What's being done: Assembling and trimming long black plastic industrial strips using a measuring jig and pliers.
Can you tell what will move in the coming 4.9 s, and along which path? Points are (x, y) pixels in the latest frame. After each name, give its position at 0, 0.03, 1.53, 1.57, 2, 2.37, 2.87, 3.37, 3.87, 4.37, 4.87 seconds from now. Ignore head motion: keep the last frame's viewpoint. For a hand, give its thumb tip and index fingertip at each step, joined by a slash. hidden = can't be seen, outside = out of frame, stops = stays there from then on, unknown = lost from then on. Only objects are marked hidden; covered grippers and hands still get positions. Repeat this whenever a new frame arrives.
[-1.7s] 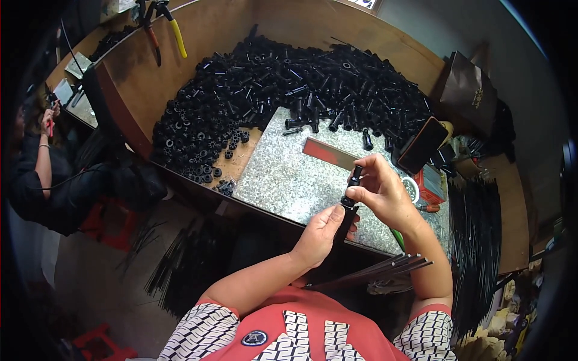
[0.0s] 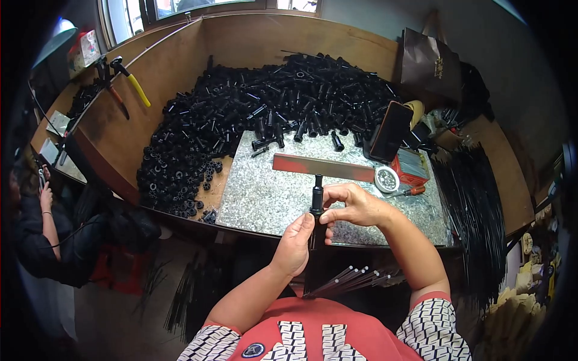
bundle of black ribs with plastic hub: (316, 226) (316, 226) (305, 230) (306, 230) (304, 231) (301, 231) (293, 226) (272, 214) (259, 214) stops
left hand: (310, 213)/(327, 219) (309, 213)/(327, 218) (297, 218)/(314, 207) (298, 218)/(315, 208) (295, 216)/(312, 209) (293, 216)/(313, 208) (288, 216)/(302, 201) (279, 226)/(267, 200) (274, 217)/(263, 208) (264, 222)/(259, 205) (268, 219)/(259, 202)
right hand: (321, 220)/(325, 212) (321, 220)/(324, 212) (312, 223)/(309, 237) (312, 223)/(309, 238) (311, 230)/(305, 239) (309, 231)/(308, 240) (302, 232)/(303, 238) (279, 223)/(285, 224) (273, 230)/(281, 231) (268, 235)/(275, 235) (268, 230)/(277, 234)

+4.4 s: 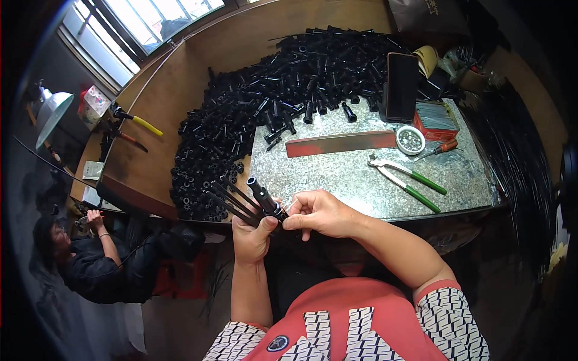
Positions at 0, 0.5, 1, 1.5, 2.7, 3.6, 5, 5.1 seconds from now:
bundle of black ribs with plastic hub: (269, 212) (269, 210) (270, 213) (268, 213) (253, 214) (254, 215) (284, 227) (291, 224)
green-handled pliers: (404, 178) (404, 178) (404, 178) (404, 178) (404, 178) (404, 178) (345, 202) (345, 207)
left hand: (273, 214)/(269, 198) (277, 211)/(268, 195) (279, 220)/(270, 201) (280, 221)/(268, 197) (272, 211)/(258, 203) (278, 212)/(269, 203) (309, 252)/(294, 205) (325, 244)/(301, 205)
right hand: (285, 225)/(294, 223) (284, 220)/(295, 222) (284, 226)/(295, 227) (282, 219)/(294, 223) (276, 223)/(284, 221) (325, 216)/(327, 201) (378, 194)/(376, 181) (376, 204)/(375, 189)

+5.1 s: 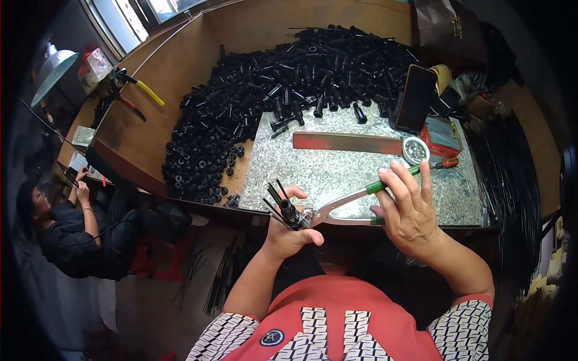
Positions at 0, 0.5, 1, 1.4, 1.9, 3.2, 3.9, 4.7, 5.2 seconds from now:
bundle of black ribs with plastic hub: (292, 217) (295, 221) (295, 222) (296, 217) (295, 211) (311, 218) (281, 207) (293, 218) (286, 236)
green-handled pliers: (350, 206) (345, 253) (344, 253) (344, 229) (346, 229) (362, 231) (359, 213) (357, 227) (357, 258)
left hand: (325, 241)/(303, 199) (312, 252)/(317, 223) (321, 253)/(317, 223) (319, 248)/(316, 217) (323, 238)/(316, 202) (339, 250)/(319, 210) (282, 229)/(295, 213) (309, 247)/(303, 220) (315, 264)/(316, 228)
right hand: (380, 207)/(383, 192) (364, 286)/(358, 278) (366, 265)/(366, 275) (374, 241)/(376, 230) (365, 251)/(364, 221) (387, 232)/(401, 223) (388, 221)/(398, 213) (391, 235)/(403, 228) (380, 295)/(368, 258)

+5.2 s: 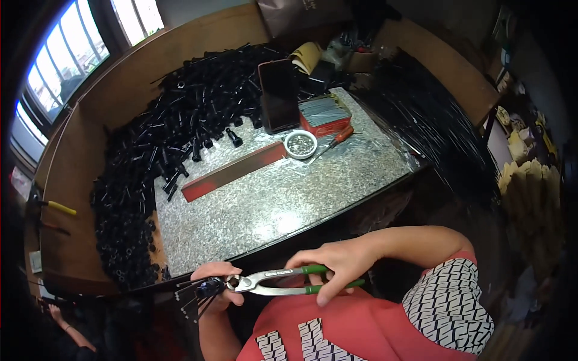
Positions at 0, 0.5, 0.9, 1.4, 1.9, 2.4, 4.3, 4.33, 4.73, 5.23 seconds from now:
bundle of black ribs with plastic hub: (209, 290) (201, 281) (226, 275) (233, 267) (226, 266) (231, 265) (246, 260) (245, 261) (245, 261) (237, 267)
green-handled pliers: (278, 282) (271, 274) (288, 269) (283, 256) (283, 255) (297, 146) (282, 240) (282, 240) (272, 264) (276, 280)
left hand: (244, 303)/(233, 269) (235, 303)/(227, 268) (257, 296)/(249, 260) (264, 289)/(249, 253) (252, 287)/(248, 251) (261, 273)/(243, 244) (276, 271)/(246, 238) (276, 271)/(246, 239) (272, 269)/(246, 241) (271, 280)/(241, 242)
right hand: (323, 301)/(298, 271) (312, 292)/(301, 258) (324, 291)/(319, 270) (317, 257)/(288, 244) (296, 268)/(303, 257) (317, 152)/(318, 147) (262, 260)/(257, 261) (261, 260)/(256, 260) (255, 264)/(251, 261) (252, 269)/(248, 264)

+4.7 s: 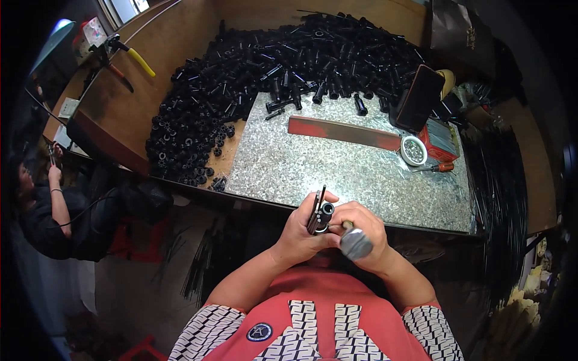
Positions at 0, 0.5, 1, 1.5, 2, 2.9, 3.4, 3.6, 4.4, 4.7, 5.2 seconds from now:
bundle of black ribs with plastic hub: (321, 219) (310, 221) (308, 219) (306, 219) (303, 218) (267, 203) (271, 204) (272, 203) (274, 202) (272, 204) (266, 209)
green-handled pliers: (352, 237) (347, 254) (352, 231) (346, 236) (355, 232) (329, 210) (328, 208) (328, 208) (325, 209) (327, 215) (321, 216)
left hand: (344, 241)/(331, 202) (336, 251)/(328, 199) (334, 250)/(325, 199) (333, 253)/(325, 199) (329, 248)/(321, 198) (289, 226)/(294, 186) (294, 228)/(298, 186) (296, 227)/(299, 186) (307, 225)/(299, 187) (305, 223)/(294, 193) (295, 226)/(298, 207)
right hand: (335, 228)/(336, 223) (328, 231)/(331, 225) (323, 229)/(325, 225) (323, 232)/(328, 222) (321, 233)/(321, 221) (356, 221)/(344, 191) (358, 209)/(346, 178) (359, 207)/(346, 178) (358, 207)/(343, 179) (347, 223)/(340, 188) (346, 217)/(334, 188)

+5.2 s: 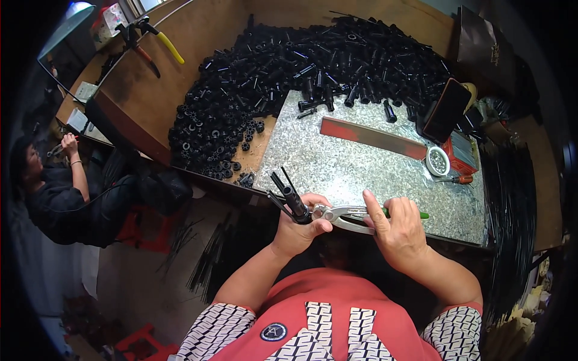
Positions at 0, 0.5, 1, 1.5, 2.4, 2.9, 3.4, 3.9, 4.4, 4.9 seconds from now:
bundle of black ribs with plastic hub: (297, 208) (298, 209) (305, 211) (312, 216) (306, 221) (300, 209) (266, 195) (443, 252) (406, 197) (371, 221)
green-handled pliers: (354, 218) (353, 218) (357, 220) (362, 225) (357, 234) (347, 228) (401, 194) stops
left hand: (328, 227)/(328, 209) (333, 230)/(328, 207) (337, 236)/(333, 208) (347, 240)/(338, 216) (332, 251)/(330, 218) (328, 231)/(327, 202) (198, 173)/(252, 163) (346, 231)/(387, 263) (378, 198)/(368, 143) (394, 185)/(384, 121)
right hand: (373, 221)/(367, 192) (371, 223)/(364, 193) (373, 224)/(367, 194) (380, 227)/(372, 198) (388, 241)/(372, 215) (364, 250)/(358, 212) (354, 281)/(349, 271) (504, 265)/(472, 245) (351, 242)/(358, 241) (336, 254)/(349, 257)

